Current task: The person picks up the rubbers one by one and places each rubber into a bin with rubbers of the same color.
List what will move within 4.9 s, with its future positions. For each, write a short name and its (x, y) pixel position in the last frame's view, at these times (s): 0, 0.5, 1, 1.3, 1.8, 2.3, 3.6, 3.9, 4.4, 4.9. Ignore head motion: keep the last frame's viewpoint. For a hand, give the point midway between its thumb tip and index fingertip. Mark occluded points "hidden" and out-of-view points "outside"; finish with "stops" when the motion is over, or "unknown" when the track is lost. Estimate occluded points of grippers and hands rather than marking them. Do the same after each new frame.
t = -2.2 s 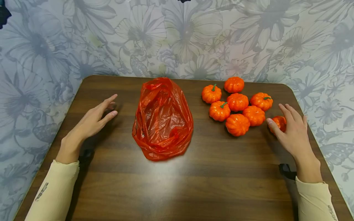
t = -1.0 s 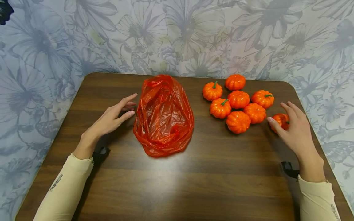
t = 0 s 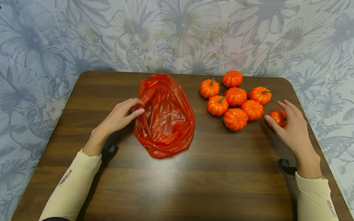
small orange pumpkin: (277, 120) (277, 120) (277, 120) (277, 120) (279, 120) (274, 119) (276, 105) (272, 103) (266, 102) (251, 98)
left hand: (143, 110) (140, 113) (136, 111) stops
right hand: (274, 110) (274, 110) (275, 111) (275, 111) (278, 114) (272, 115) (275, 101) (271, 99) (263, 99) (247, 95)

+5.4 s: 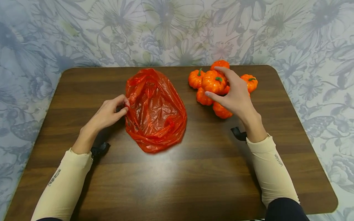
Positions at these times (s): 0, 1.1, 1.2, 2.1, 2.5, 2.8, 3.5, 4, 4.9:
small orange pumpkin: (214, 82) (158, 81) (154, 80) (144, 94) (146, 97) (146, 100) stops
right hand: (211, 81) (153, 79) (148, 78) (138, 92) (141, 96) (141, 99) (140, 94) (139, 92) (165, 89)

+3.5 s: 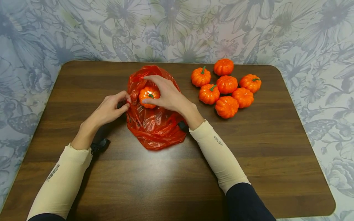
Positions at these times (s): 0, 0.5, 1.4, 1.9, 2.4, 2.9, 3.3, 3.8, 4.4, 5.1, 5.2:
small orange pumpkin: (243, 98) (243, 98) (243, 98) (243, 98) (243, 98) (243, 98) (243, 98) (243, 98) (243, 100) (252, 94) (254, 93)
right hand: (141, 90) (141, 88) (168, 86) (191, 84) (224, 79) (260, 77) (258, 80) (244, 94) (241, 100) (251, 93) (253, 92)

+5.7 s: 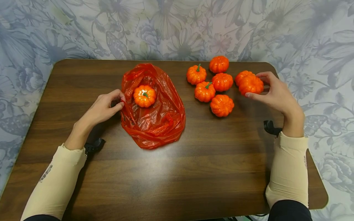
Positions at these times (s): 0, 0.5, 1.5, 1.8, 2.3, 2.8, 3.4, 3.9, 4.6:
small orange pumpkin: (251, 87) (247, 82) (223, 81) (211, 81) (184, 90) (164, 98) (143, 105) (139, 111) (137, 114)
right hand: (253, 86) (249, 82) (224, 81) (211, 81) (184, 89) (162, 97) (141, 106) (138, 112) (135, 114)

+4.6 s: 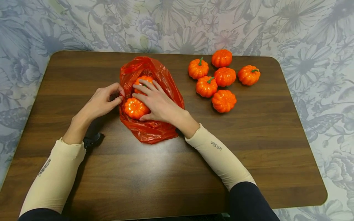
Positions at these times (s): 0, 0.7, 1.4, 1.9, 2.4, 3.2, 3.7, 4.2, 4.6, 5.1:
right hand: (134, 108) (136, 96) (159, 89) (187, 89) (210, 93) (221, 94) (219, 102) (222, 100) (223, 97) (223, 97)

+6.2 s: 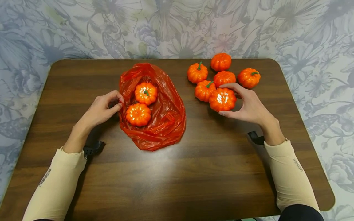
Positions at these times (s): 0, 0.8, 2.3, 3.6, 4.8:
small orange pumpkin: (222, 100) (202, 99) (153, 114) (154, 123) (160, 122)
right hand: (221, 101) (200, 100) (148, 115) (151, 125) (158, 124)

